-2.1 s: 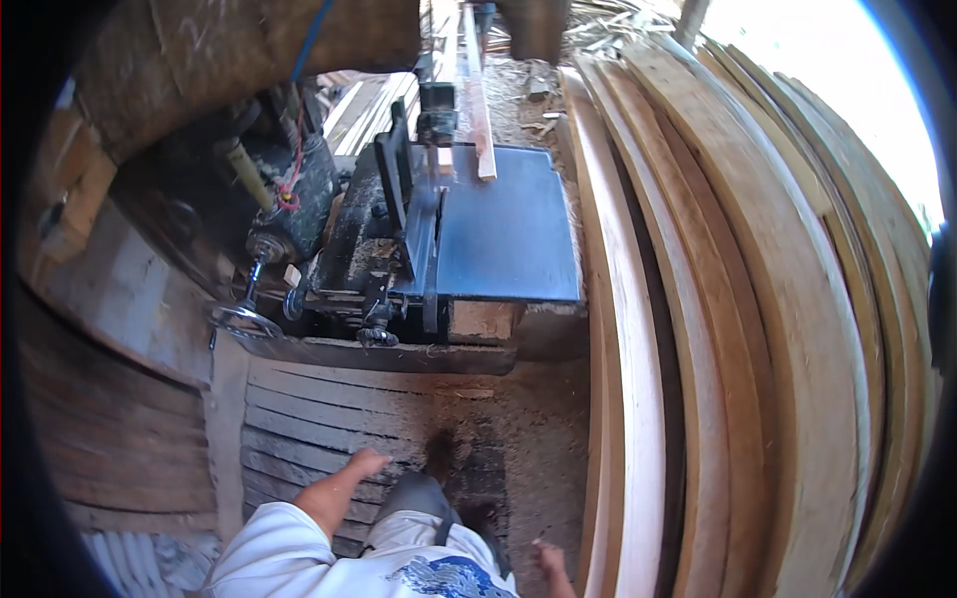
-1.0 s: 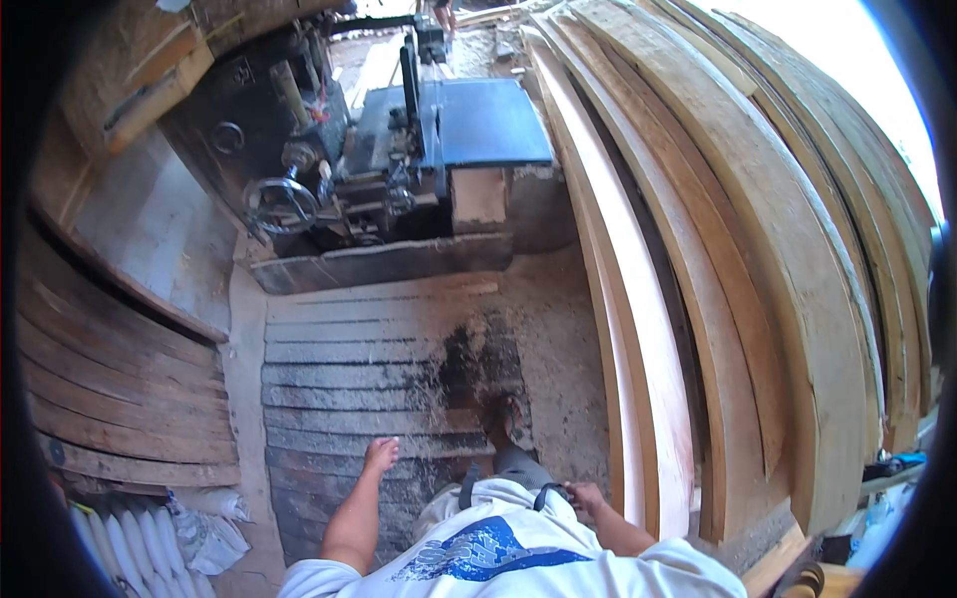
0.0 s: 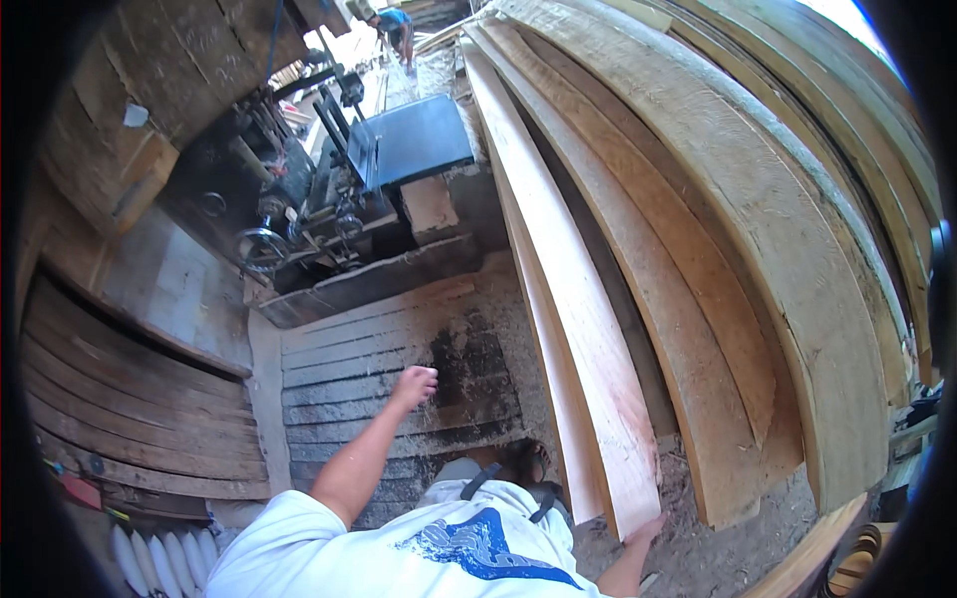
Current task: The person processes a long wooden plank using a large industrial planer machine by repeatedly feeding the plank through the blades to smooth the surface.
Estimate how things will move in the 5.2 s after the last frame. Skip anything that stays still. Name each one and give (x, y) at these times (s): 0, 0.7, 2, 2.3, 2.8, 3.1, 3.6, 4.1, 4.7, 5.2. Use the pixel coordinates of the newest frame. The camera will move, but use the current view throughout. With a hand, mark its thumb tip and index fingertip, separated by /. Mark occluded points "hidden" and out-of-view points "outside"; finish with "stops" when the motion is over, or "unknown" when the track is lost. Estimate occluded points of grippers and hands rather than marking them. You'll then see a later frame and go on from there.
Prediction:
long pale wooden plank with a reddish patch: (568, 284) (559, 260) hidden hidden (539, 298) (483, 393) (504, 557) outside outside outside
left hand: (437, 376)/(436, 379) (452, 418)/(445, 426) (474, 487)/(465, 490) (469, 490)/(465, 496) (450, 541)/(451, 546) outside/(470, 597) outside outside outside outside

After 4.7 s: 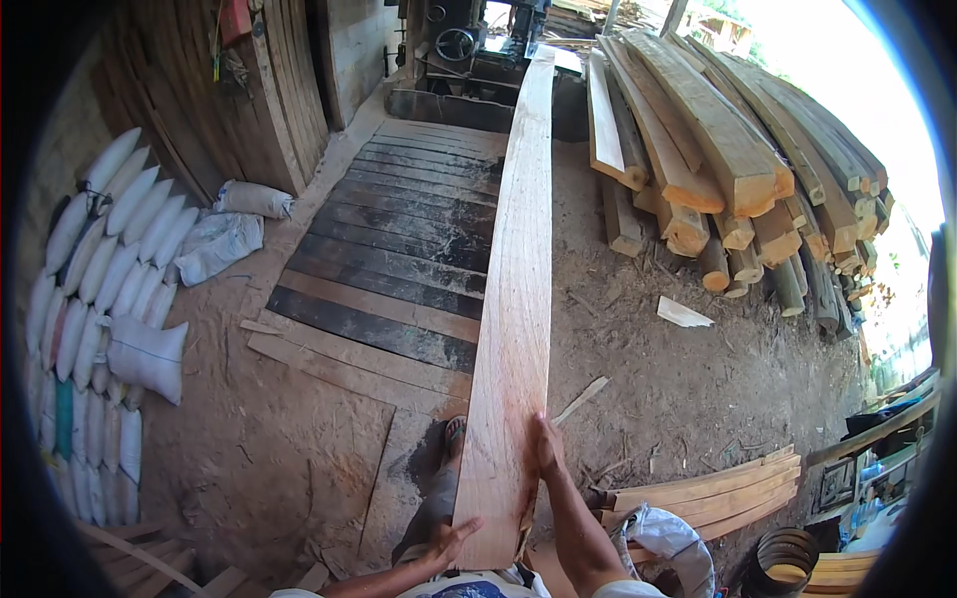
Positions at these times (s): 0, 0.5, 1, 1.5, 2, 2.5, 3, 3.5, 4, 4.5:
long pale wooden plank with a reddish patch: (519, 292) (516, 248) (520, 215) (522, 200) (526, 182) (531, 151) (532, 123) (534, 97) (534, 82) (536, 65)
left hand: (478, 522)/(475, 526) (482, 485)/(477, 490) (489, 447)/(477, 462) (493, 430)/(480, 444) (503, 382)/(492, 398) (517, 306)/(507, 317) (523, 238)/(514, 256) (524, 178)/(517, 193) (526, 131)/(521, 143) (531, 104)/(526, 114)
right hand: (539, 414)/(535, 413) (533, 379)/(528, 382) (539, 339)/(531, 345) (543, 314)/(535, 321) (546, 289)/(540, 297) (550, 242)/(546, 252) (551, 187)/(546, 197) (549, 144)/(546, 154) (547, 117)/(545, 126) (547, 92)/(546, 100)

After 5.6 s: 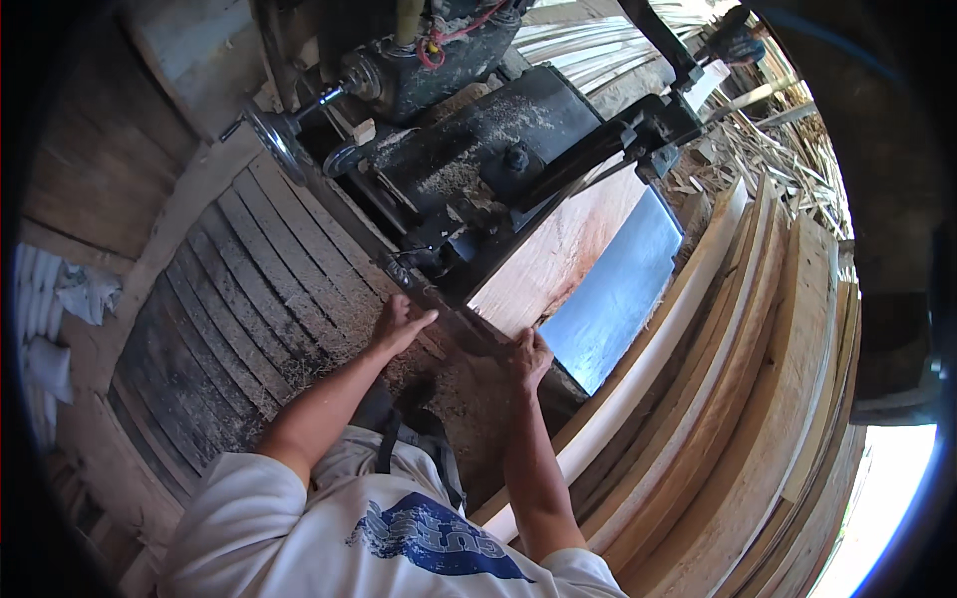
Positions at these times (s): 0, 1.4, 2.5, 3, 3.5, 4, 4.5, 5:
long pale wooden plank with a reddish patch: (576, 239) (596, 209) (297, 543) outside outside outside outside outside
left hand: (430, 316)/(404, 304) (322, 356)/(302, 357) (241, 584)/(239, 563) outside outside outside outside outside
right hand: (525, 328)/(521, 327) (424, 539)/(425, 542) (281, 582)/(289, 568) outside outside outside outside outside

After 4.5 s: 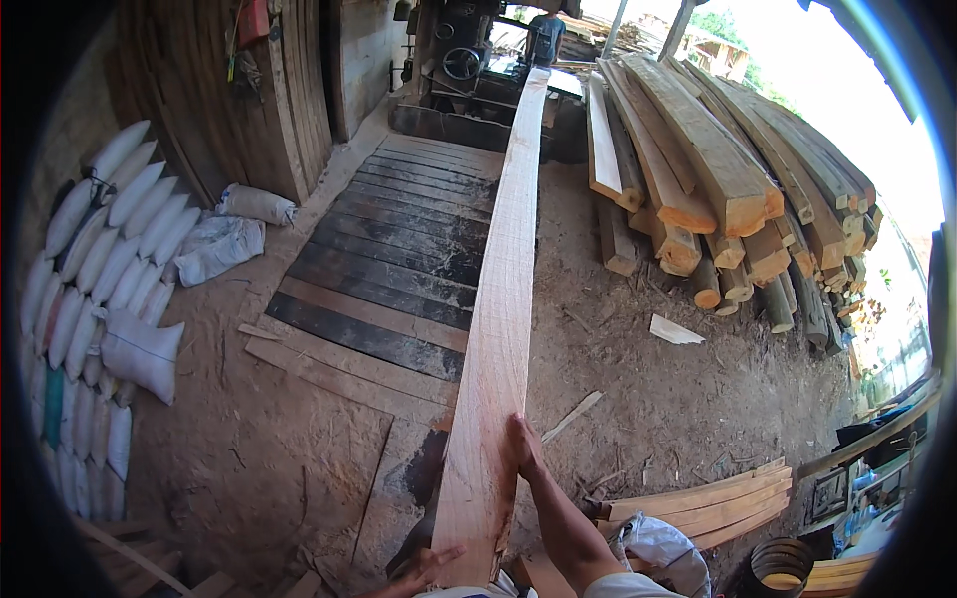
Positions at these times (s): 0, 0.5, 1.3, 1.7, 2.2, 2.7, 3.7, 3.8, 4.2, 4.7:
long pale wooden plank with a reddish patch: (502, 311) (504, 274) (517, 201) (521, 164) (525, 131) (530, 109) (535, 79) (536, 78) (539, 80) (532, 72)
left hand: (444, 572)/(454, 550) (470, 516)/(463, 525) (490, 397)/(481, 410) (507, 302)/(497, 315) (511, 231)/(504, 243) (518, 169)/(513, 179) (530, 102)/(526, 111) (531, 95)/(528, 104) (520, 97)/(516, 104) (511, 109)/(503, 115)
right hand: (517, 416)/(513, 415) (523, 381)/(515, 384) (534, 276)/(526, 284) (540, 230)/(531, 239) (540, 179)/(535, 188) (541, 140)/(538, 148) (542, 115)/(546, 115) (541, 111)/(545, 110) (542, 97)/(546, 98) (548, 118)/(549, 118)

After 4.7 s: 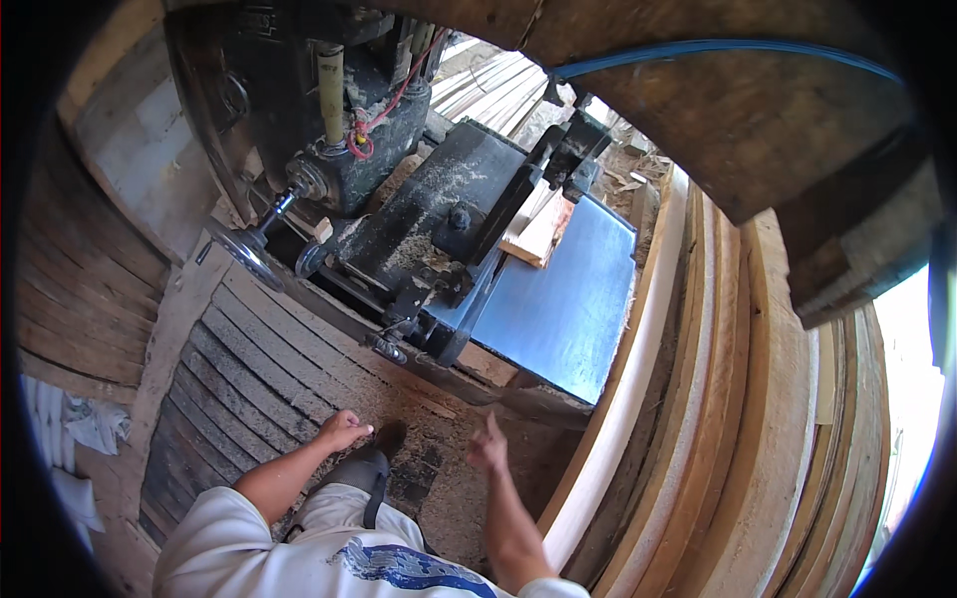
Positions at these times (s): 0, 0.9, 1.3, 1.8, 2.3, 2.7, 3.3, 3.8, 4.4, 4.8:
long pale wooden plank with a reddish patch: (544, 217) (547, 290) (442, 495) outside outside outside outside outside outside outside
left hand: (382, 429)/(366, 422) (454, 471)/(431, 433) outside outside unknown
right hand: (488, 435)/(499, 418) outside outside outside outside unknown

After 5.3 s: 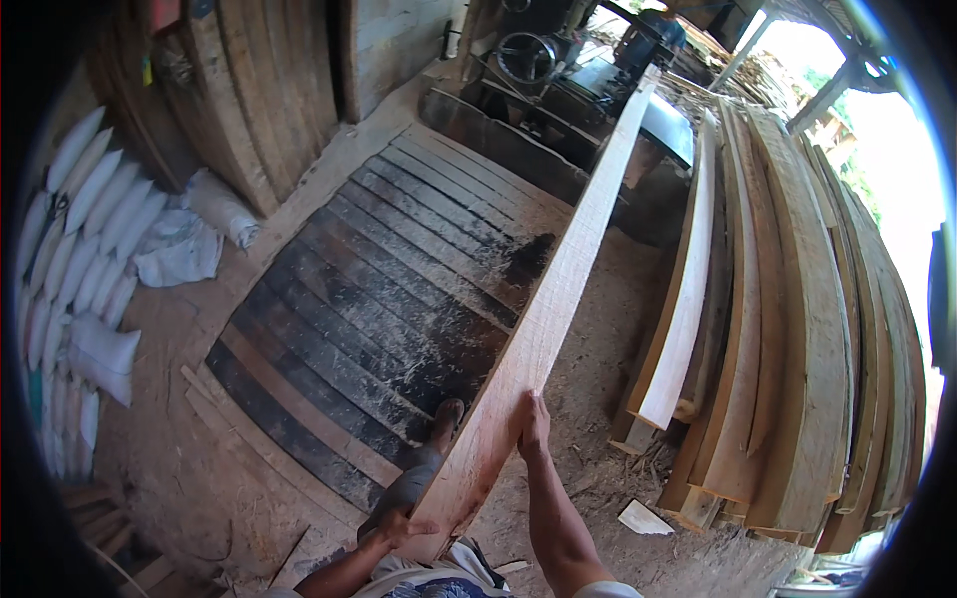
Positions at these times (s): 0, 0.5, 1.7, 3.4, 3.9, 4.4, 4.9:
long pale wooden plank with a reddish patch: (555, 299) (596, 206) (632, 119) (654, 110) (630, 186) (589, 262) (494, 436)
left hand: (440, 530)/(431, 517) (516, 381)/(508, 378) (619, 149)/(610, 160) (630, 151)/(608, 155) (609, 283)/(593, 279) (480, 471)/(485, 471) outside
right hand: (535, 393)/(526, 387) (588, 269)/(579, 273) (615, 178)/(621, 176) (589, 351)/(593, 358) (621, 272)/(605, 274) (526, 408)/(528, 399) (414, 575)/(424, 558)

